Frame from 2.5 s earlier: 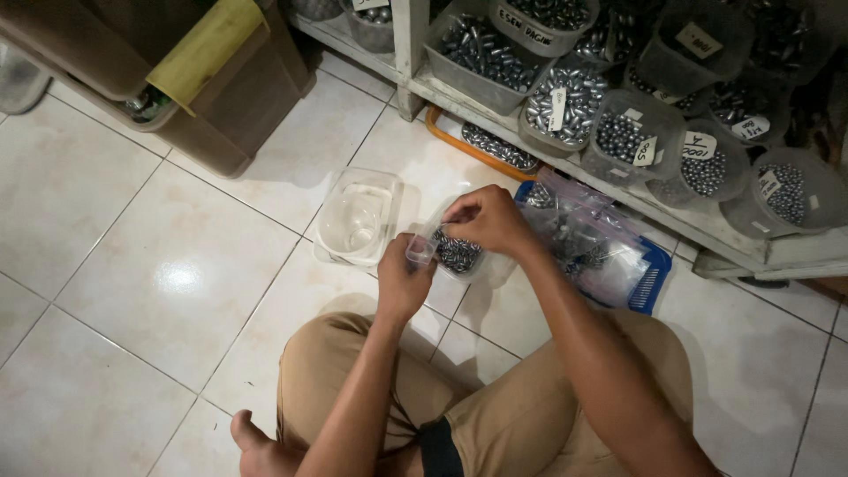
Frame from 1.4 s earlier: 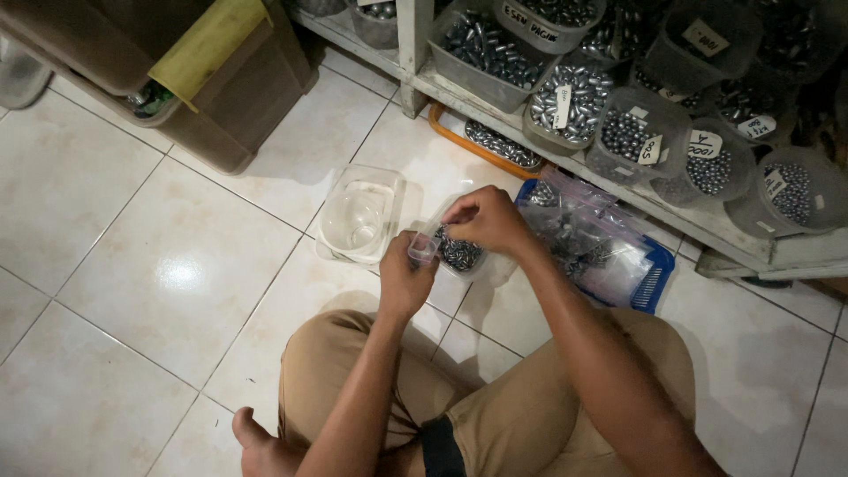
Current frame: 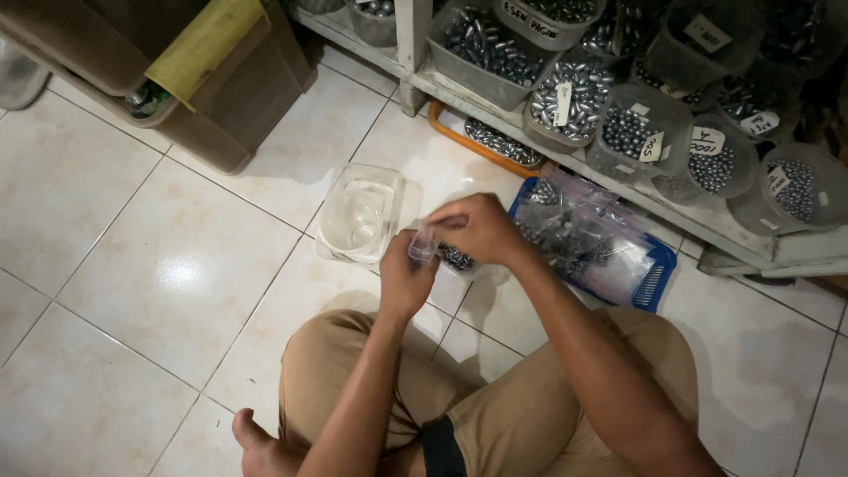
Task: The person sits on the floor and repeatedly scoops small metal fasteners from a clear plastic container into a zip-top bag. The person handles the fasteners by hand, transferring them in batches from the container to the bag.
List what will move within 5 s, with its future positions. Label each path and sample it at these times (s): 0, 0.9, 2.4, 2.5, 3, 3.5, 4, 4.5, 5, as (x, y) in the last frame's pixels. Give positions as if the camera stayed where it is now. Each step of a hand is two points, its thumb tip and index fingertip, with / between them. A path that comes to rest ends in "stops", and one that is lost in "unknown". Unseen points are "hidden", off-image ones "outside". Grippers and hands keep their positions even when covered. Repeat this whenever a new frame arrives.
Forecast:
right hand: (430, 234)/(423, 217) (460, 229)/(451, 226) (453, 254)/(440, 232) (453, 258)/(437, 231) (461, 235)/(454, 231) (454, 220)/(447, 212) (459, 244)/(451, 242) (446, 238)/(434, 224) (440, 222)/(439, 211)

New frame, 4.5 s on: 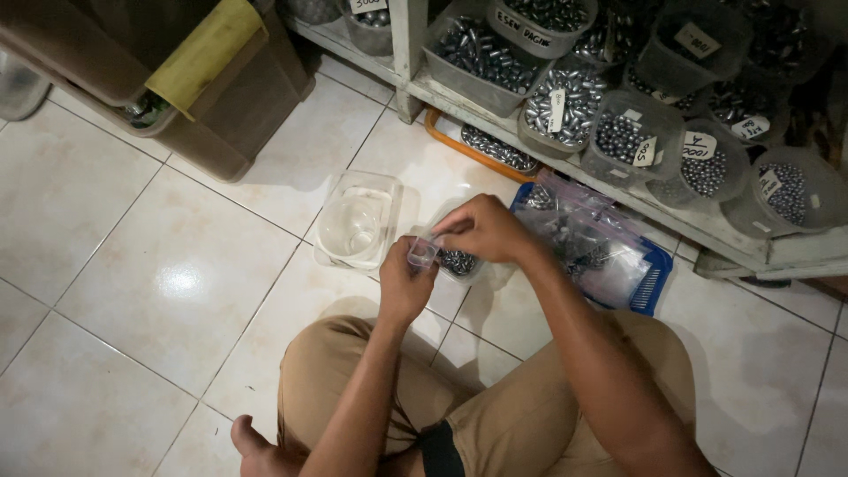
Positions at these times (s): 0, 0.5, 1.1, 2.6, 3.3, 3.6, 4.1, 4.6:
right hand: (442, 244)/(430, 229) (436, 227)/(435, 217) (447, 249)/(445, 245) (445, 221)/(441, 209) (452, 245)/(443, 239) (455, 241)/(453, 231) (434, 253)/(422, 239) (453, 226)/(441, 214)

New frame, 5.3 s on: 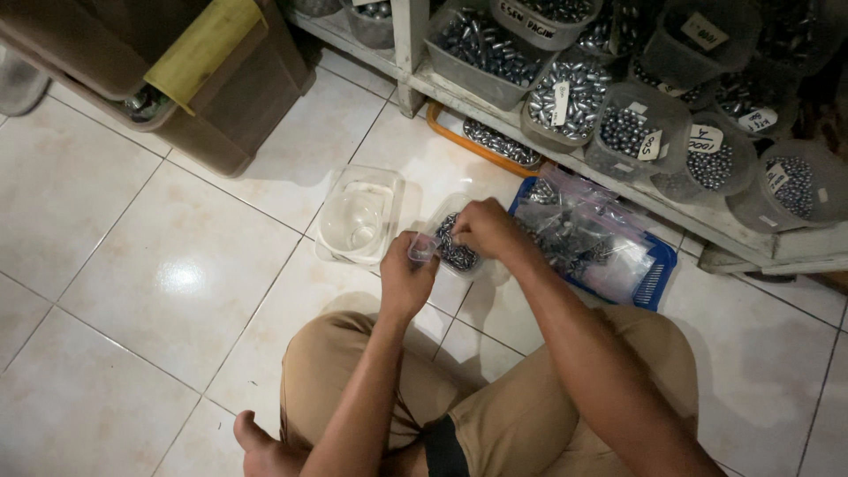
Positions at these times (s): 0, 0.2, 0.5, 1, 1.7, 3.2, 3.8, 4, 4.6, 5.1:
right hand: (457, 238)/(452, 236) (458, 236)/(452, 233) (451, 229)/(444, 219) (455, 258)/(448, 237) (442, 236)/(437, 223) (446, 227)/(437, 212) (457, 249)/(452, 244) (443, 235)/(443, 225) (454, 259)/(444, 241) (445, 236)/(443, 228)

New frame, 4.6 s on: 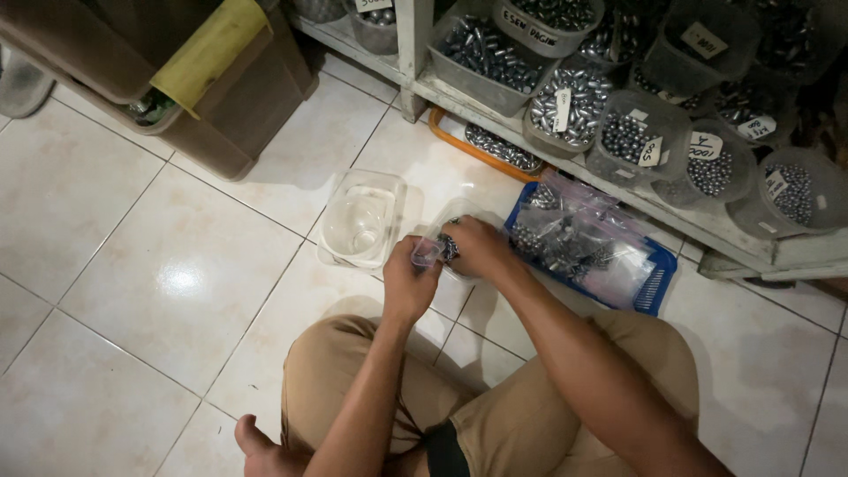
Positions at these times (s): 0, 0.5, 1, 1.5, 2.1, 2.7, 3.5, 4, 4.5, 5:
right hand: (455, 262)/(445, 245) (447, 240)/(445, 231) (452, 210)/(448, 202) (430, 207)/(426, 206) (418, 231)/(413, 225) (456, 245)/(447, 244) (441, 230)/(434, 229) (462, 253)/(453, 249) (443, 240)/(435, 227) (455, 262)/(442, 241)

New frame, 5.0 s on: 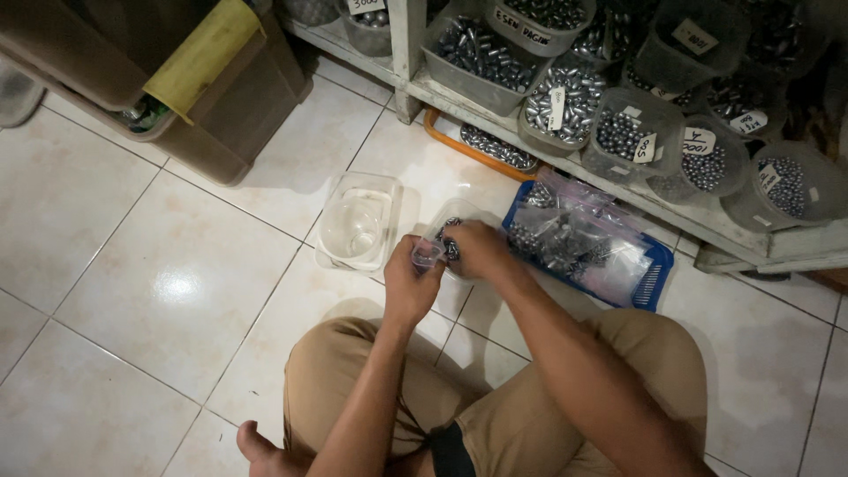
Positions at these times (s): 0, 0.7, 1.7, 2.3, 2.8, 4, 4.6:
small clear zip-top bag: (427, 253) (427, 255) (428, 253) (427, 254) (426, 253) (442, 258) (552, 300)
left hand: (441, 262)/(429, 252) (443, 263)/(430, 253) (441, 264)/(429, 251) (441, 264)/(428, 251) (442, 263)/(428, 250) (466, 269)/(443, 245) (542, 282)/(549, 282)
right hand: (453, 262)/(440, 242) (458, 246)/(452, 244) (452, 256)/(448, 252) (458, 250)/(451, 252) (455, 232)/(449, 225) (457, 264)/(446, 250) (585, 304)/(574, 285)

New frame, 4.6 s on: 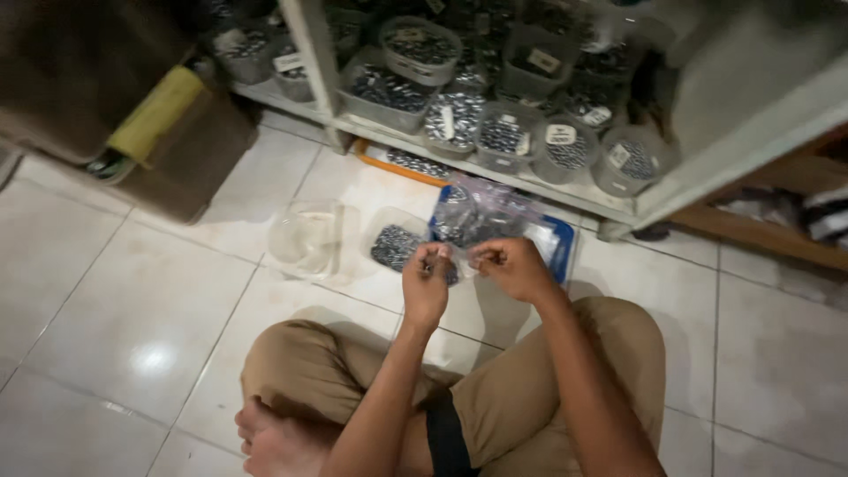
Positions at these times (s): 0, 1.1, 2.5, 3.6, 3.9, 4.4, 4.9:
small clear zip-top bag: (454, 264) (511, 232) hidden hidden hidden hidden hidden
small clear zip-top bag: hidden hidden (528, 244) (408, 280) (364, 275) (355, 269) (352, 256)
left hand: (443, 249)/(448, 249) (505, 279)/(500, 253) (511, 269)/(502, 255) (417, 306)/(394, 254) (382, 302)/(353, 253) (334, 283)/(321, 273) (371, 266)/(340, 230)
right hand: (481, 263)/(471, 250) (517, 217)/(512, 216) (527, 255)/(528, 248) (425, 282)/(405, 275) (366, 276)/(361, 277) (378, 249)/(376, 256) (358, 261)/(359, 267)

